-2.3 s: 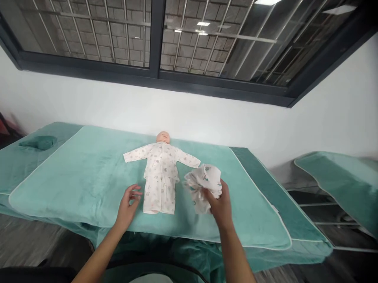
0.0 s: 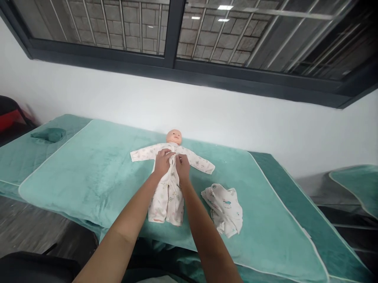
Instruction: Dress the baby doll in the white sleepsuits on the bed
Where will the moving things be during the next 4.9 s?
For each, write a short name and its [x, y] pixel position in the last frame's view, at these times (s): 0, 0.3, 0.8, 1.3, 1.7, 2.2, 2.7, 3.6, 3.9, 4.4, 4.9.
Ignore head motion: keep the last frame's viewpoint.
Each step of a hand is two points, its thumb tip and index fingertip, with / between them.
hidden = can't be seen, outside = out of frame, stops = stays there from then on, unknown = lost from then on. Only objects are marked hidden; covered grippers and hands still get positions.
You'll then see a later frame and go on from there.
left hand: [167, 158]/[175, 154] [168, 159]/[176, 152] [169, 166]/[169, 162] [157, 160]/[156, 161] [138, 158]/[139, 159] [146, 164]/[151, 158] [154, 148]/[156, 144] [151, 148]/[151, 146] [149, 148]/[149, 146] [140, 149]/[140, 142] [150, 154]/[149, 148]
right hand: [178, 156]/[176, 158] [180, 155]/[179, 157] [173, 170]/[174, 171] [186, 165]/[185, 167] [191, 165]/[191, 169] [188, 156]/[185, 150] [190, 153]/[188, 152] [154, 152]/[158, 148] [161, 150]/[163, 146] [165, 148]/[166, 144] unknown

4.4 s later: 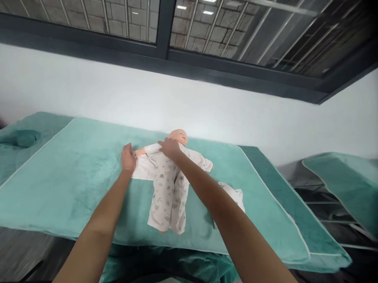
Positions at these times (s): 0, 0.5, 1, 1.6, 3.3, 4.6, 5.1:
baby doll: [173, 168] [173, 168] [173, 168] [170, 166] [163, 173] [168, 178] [168, 178]
floral white baby pants: [169, 197] [169, 197] [169, 197] [169, 197] [169, 197] [165, 201] [165, 213]
left hand: [132, 151]/[132, 143] [144, 155]/[143, 148] [159, 153]/[158, 147] [191, 160]/[190, 153] [161, 156]/[157, 151] [152, 185]/[150, 179] [154, 201]/[151, 193]

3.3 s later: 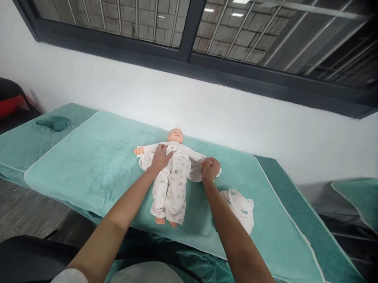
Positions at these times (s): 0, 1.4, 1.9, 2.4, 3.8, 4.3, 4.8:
floral white baby pants: [171, 189] [169, 190] [169, 199] [170, 204] [172, 197] [176, 195] [170, 184]
left hand: [172, 152]/[169, 147] [160, 176]/[159, 171] [161, 191]/[159, 184] [161, 227]/[167, 194] [173, 179]/[169, 177] [168, 186]/[155, 173] [183, 151]/[172, 148]
right hand: [208, 159]/[206, 159] [183, 181]/[186, 180] [182, 200]/[182, 195] [176, 230]/[178, 197] [196, 187]/[198, 187] [198, 187]/[207, 181] [196, 163]/[184, 145]

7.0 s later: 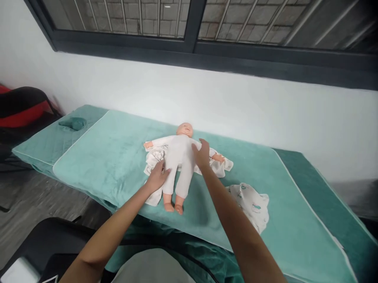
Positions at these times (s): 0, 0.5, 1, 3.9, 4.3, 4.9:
baby doll: [180, 156] [177, 153] [138, 140] [142, 139] stops
floral white baby top: [192, 163] [192, 163] [192, 163] outside [68, 262] [68, 262]
floral white baby pants: [155, 177] [155, 177] [155, 177] outside [65, 266] [65, 266]
white baby pants with teal print: [243, 222] [243, 222] [243, 222] [243, 222] [243, 222] [242, 213]
left hand: [167, 170]/[166, 161] [172, 151]/[171, 149] unknown
right hand: [193, 144]/[198, 139] [181, 131]/[184, 129] [150, 125]/[153, 118] [198, 194]/[197, 186] [206, 197]/[203, 190] [247, 211]/[247, 203]

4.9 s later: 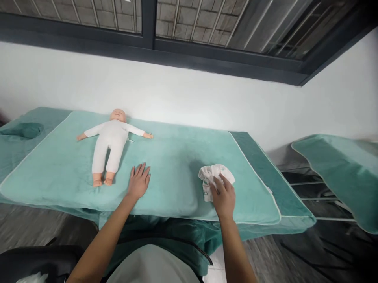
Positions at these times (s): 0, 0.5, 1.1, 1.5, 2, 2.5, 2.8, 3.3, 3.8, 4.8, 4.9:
white baby top with teal print: [217, 178] [221, 172] [184, 165] [169, 159] [140, 155] [134, 164] [152, 167] [159, 177] [164, 179] [164, 166] [162, 170]
white baby pants with teal print: [209, 187] [213, 180] [194, 172] [174, 178] [169, 183] [213, 177] [222, 187] stops
left hand: [149, 175]/[151, 167] [149, 175]/[150, 168] [171, 168]/[171, 159] [157, 157]/[159, 151] [122, 145]/[124, 141] [121, 155]/[120, 149] [153, 172]/[157, 161] [156, 180]/[159, 177] [145, 169]/[148, 167] [140, 147]/[141, 140] [148, 155]/[152, 148]
right hand: [213, 185]/[213, 178] [234, 170]/[237, 170] [171, 177]/[164, 176] [192, 165]/[188, 155] [162, 183]/[167, 171] [214, 180]/[215, 171] [183, 188]/[189, 172] [169, 180]/[169, 173] [185, 168]/[185, 164] [189, 150]/[191, 146] [176, 154]/[176, 146]

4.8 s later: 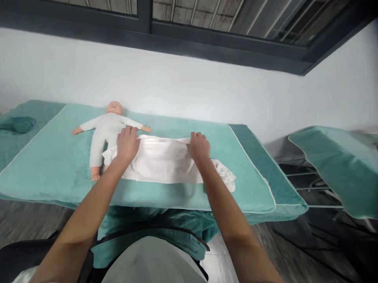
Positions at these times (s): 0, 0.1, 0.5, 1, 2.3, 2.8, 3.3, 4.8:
baby doll: [108, 130] [108, 130] [108, 130] [108, 130] [108, 130] [108, 130] [107, 133] [160, 160]
left hand: [138, 141]/[138, 134] [146, 149]/[150, 142] [145, 148]/[149, 141] [147, 147]/[149, 143] [151, 174]/[150, 176] [97, 144]/[94, 139] [99, 131]/[102, 134] unknown
right hand: [189, 144]/[190, 139] [175, 148]/[175, 140] [172, 152]/[170, 144] [170, 148]/[168, 143] [207, 146]/[209, 143] [140, 124]/[143, 123] [111, 114]/[115, 112] [137, 149]/[137, 144]

